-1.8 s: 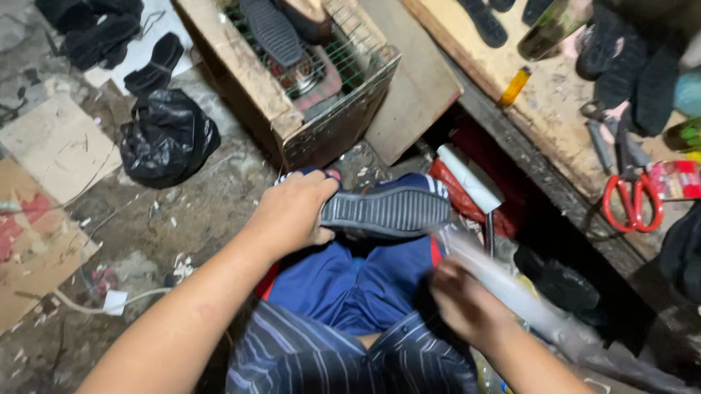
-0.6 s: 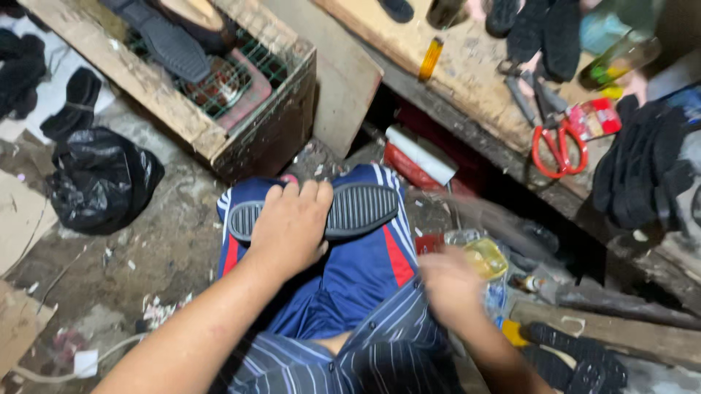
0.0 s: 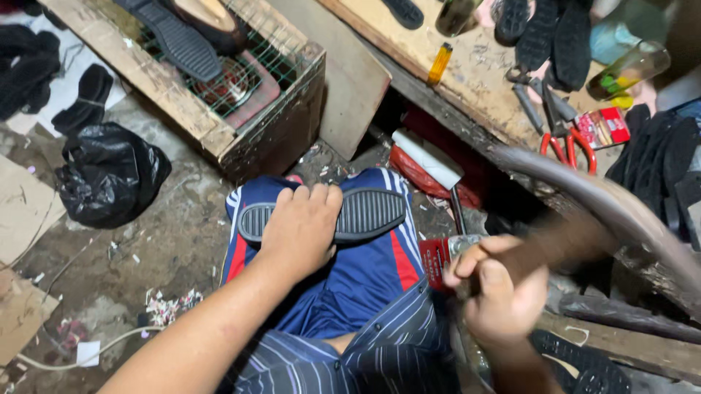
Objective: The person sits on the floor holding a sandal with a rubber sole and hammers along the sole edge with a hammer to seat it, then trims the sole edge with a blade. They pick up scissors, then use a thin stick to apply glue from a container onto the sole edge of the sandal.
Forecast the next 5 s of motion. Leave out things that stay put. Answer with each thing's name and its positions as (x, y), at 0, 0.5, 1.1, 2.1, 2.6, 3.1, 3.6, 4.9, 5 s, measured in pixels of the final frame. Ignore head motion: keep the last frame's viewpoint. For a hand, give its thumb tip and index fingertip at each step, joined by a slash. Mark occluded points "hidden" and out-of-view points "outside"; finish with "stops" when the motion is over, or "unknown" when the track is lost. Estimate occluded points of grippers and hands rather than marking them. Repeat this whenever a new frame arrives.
black strapped shoe on a wooden last: (325, 218) (328, 215) (337, 207) (323, 212) (313, 220) (322, 217) (322, 215) (315, 214) (317, 218)
cobbler's hammer with wooden handle: (553, 241) (412, 213) (349, 232) (354, 226) (412, 215) (612, 238) (485, 312) (354, 221) (410, 204)
left hand: (332, 244)/(334, 192) (278, 208)/(273, 198) (285, 205)/(271, 194) (291, 243)/(276, 200) (277, 249)/(268, 204) (277, 247)/(273, 206) (280, 246)/(269, 200) (278, 248)/(268, 198) (278, 257)/(272, 199)
right hand: (488, 251)/(478, 236) (417, 262)/(422, 245) (369, 252)/(370, 229) (352, 264)/(364, 254) (416, 269)/(431, 268) (480, 285)/(472, 291) (388, 294)/(392, 277) (348, 265)/(358, 261) (384, 262)/(386, 254)

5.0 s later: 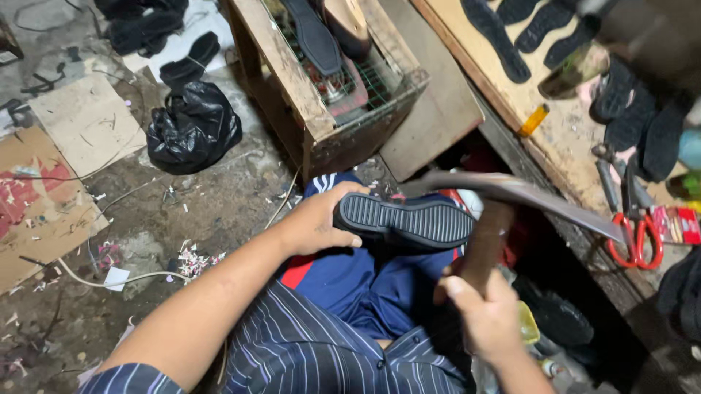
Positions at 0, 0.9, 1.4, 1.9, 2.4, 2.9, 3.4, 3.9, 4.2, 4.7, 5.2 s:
black strapped shoe on a wooden last: (403, 222) (346, 243) (351, 242) (352, 245) (356, 248) (354, 246) (359, 246) (360, 246) (361, 243) stops
cobbler's hammer with wooden handle: (489, 235) (419, 203) (404, 189) (427, 229) (421, 218) (425, 220) (417, 233) (437, 216) (430, 202) (434, 199) (429, 183)
left hand: (359, 245)/(367, 193) (363, 188)/(368, 187) (369, 188)/(369, 191) (362, 185)/(372, 187) (371, 189)/(378, 189) (370, 185)/(379, 190) (378, 185)/(385, 190) (374, 186)/(390, 188) (378, 185)/(391, 191) (377, 187)/(392, 191) (379, 183)/(381, 197)
right hand: (450, 280)/(450, 274) (398, 209)/(401, 216) (379, 210)/(398, 200) (395, 226)/(400, 215) (389, 220)/(404, 208) (387, 222)/(402, 216) (382, 225)/(394, 215) (398, 215)/(410, 212) (395, 205)/(406, 196) (394, 207)/(406, 200) (396, 193)/(409, 186)

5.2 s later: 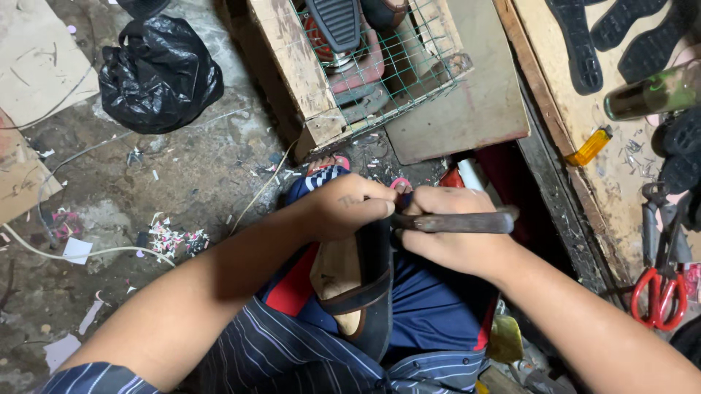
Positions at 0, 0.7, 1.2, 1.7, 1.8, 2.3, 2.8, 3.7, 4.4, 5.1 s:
black strapped shoe on a wooden last: (358, 278) (365, 290) (429, 304) (448, 319) (448, 325) (430, 333) (391, 301) (413, 227) (417, 220) (416, 217)
cobbler's hammer with wooden handle: (452, 223) (501, 264) outside outside outside outside outside (467, 332) (482, 341) (478, 326)
left hand: (388, 210)/(388, 223) (387, 288)/(402, 225) (438, 322)/(475, 255) (450, 349)/(492, 284) (444, 353)/(488, 291) (444, 389)/(504, 337) (330, 292)/(363, 282) (413, 228)/(426, 232) stops
right hand: (409, 229)/(425, 222) (432, 268)/(452, 255) (465, 324)/(488, 328) (491, 359)/(524, 353) (483, 361)/(526, 378) (494, 382)/(540, 381) outside (440, 305)/(456, 306) (453, 311)/(469, 313) (443, 297)/(458, 302)

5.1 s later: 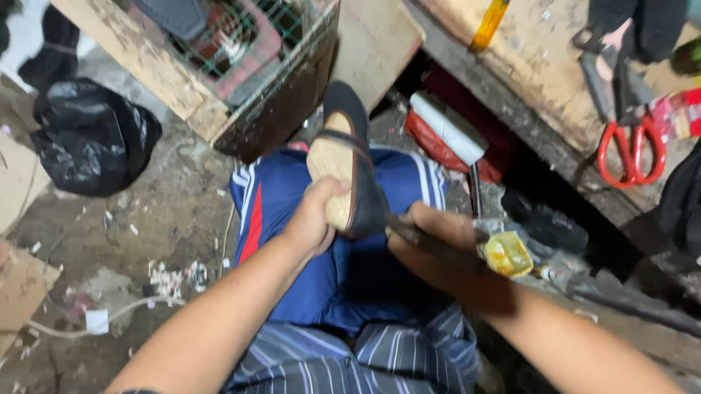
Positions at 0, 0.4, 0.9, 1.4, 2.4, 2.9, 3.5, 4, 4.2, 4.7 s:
black strapped shoe on a wooden last: (345, 166) (351, 165) (356, 163) (365, 159) (253, 212) (267, 206) (264, 201) (273, 206) (274, 228) (288, 267)
cobbler's hammer with wooden handle: (436, 247) (436, 245) (439, 244) (435, 238) (359, 247) (376, 254) (371, 215) (360, 170) (381, 218) (382, 248)
left hand: (343, 180)/(363, 172) (345, 189)/(363, 173) (345, 196)/(364, 170) (347, 201)/(367, 171) (227, 149)/(214, 97) (267, 139)/(257, 125) (264, 134)/(234, 114) (277, 144)/(229, 124) (273, 157)/(236, 122) (277, 179)/(281, 165)
right hand: (393, 233)/(409, 232) (394, 235)/(409, 237) (397, 239)/(408, 238) (392, 234)/(406, 233) (336, 247)/(337, 207) (332, 264)/(339, 249) (328, 228)/(337, 217) (323, 203)/(337, 207) (344, 242)/(354, 234) (346, 266)/(358, 256)

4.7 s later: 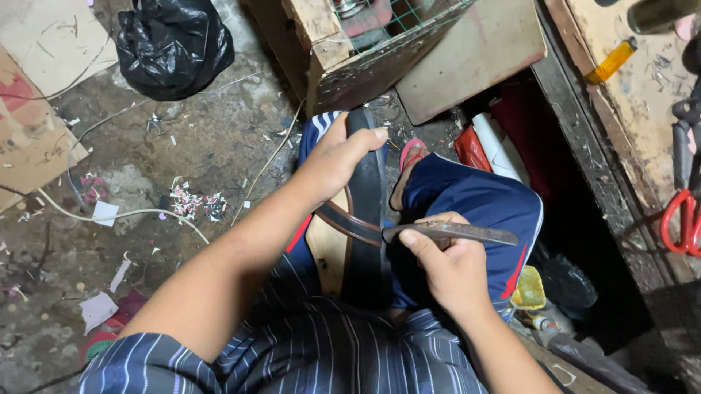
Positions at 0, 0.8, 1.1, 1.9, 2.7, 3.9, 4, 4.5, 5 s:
black strapped shoe on a wooden last: (350, 219) (360, 200) (360, 218) (364, 213) (375, 213) (416, 211) (406, 212) (394, 215) (427, 227)
cobbler's hammer with wooden handle: (447, 231) (444, 227) (452, 242) (460, 197) (507, 159) (676, 291) (598, 272) (528, 268) (577, 307)
left hand: (378, 133)/(378, 123) (390, 108)/(386, 106) (388, 112)/(383, 122) (392, 110)/(392, 129) (396, 88)/(414, 144) (494, 156)/(503, 155) (481, 154)/(495, 146) (344, 143)/(326, 135) (340, 129)/(377, 136)
right hand: (408, 236)/(418, 233) (404, 220)/(422, 212) (416, 234)/(432, 225) (416, 187)/(435, 182) (449, 174)/(467, 158) (535, 275)/(576, 250) (505, 260)/(543, 244) (441, 288)/(506, 217) (480, 328)/(612, 297)

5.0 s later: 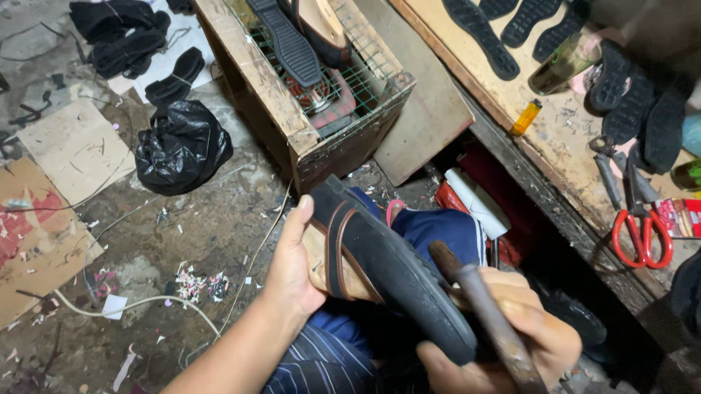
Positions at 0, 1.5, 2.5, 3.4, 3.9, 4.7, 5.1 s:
black strapped shoe on a wooden last: (378, 268) (340, 200) (338, 200) (345, 188) (400, 228) (395, 236) (391, 236)
cobbler's hammer with wooden handle: (487, 312) (439, 273) (418, 256) (411, 276) (474, 281) (508, 282) (504, 276)
left hand: (306, 200)/(338, 201) (339, 206)/(338, 173) (344, 197)/(341, 173) (338, 192)/(349, 173) (379, 175)/(374, 162) (378, 173)/(371, 179) (374, 173)/(367, 179)
right hand: (425, 347)/(502, 297) (392, 259)/(404, 228) (372, 260)/(372, 248) (385, 284)/(378, 236) (459, 293)/(463, 243) (474, 290)/(483, 290) (463, 281)/(473, 280)

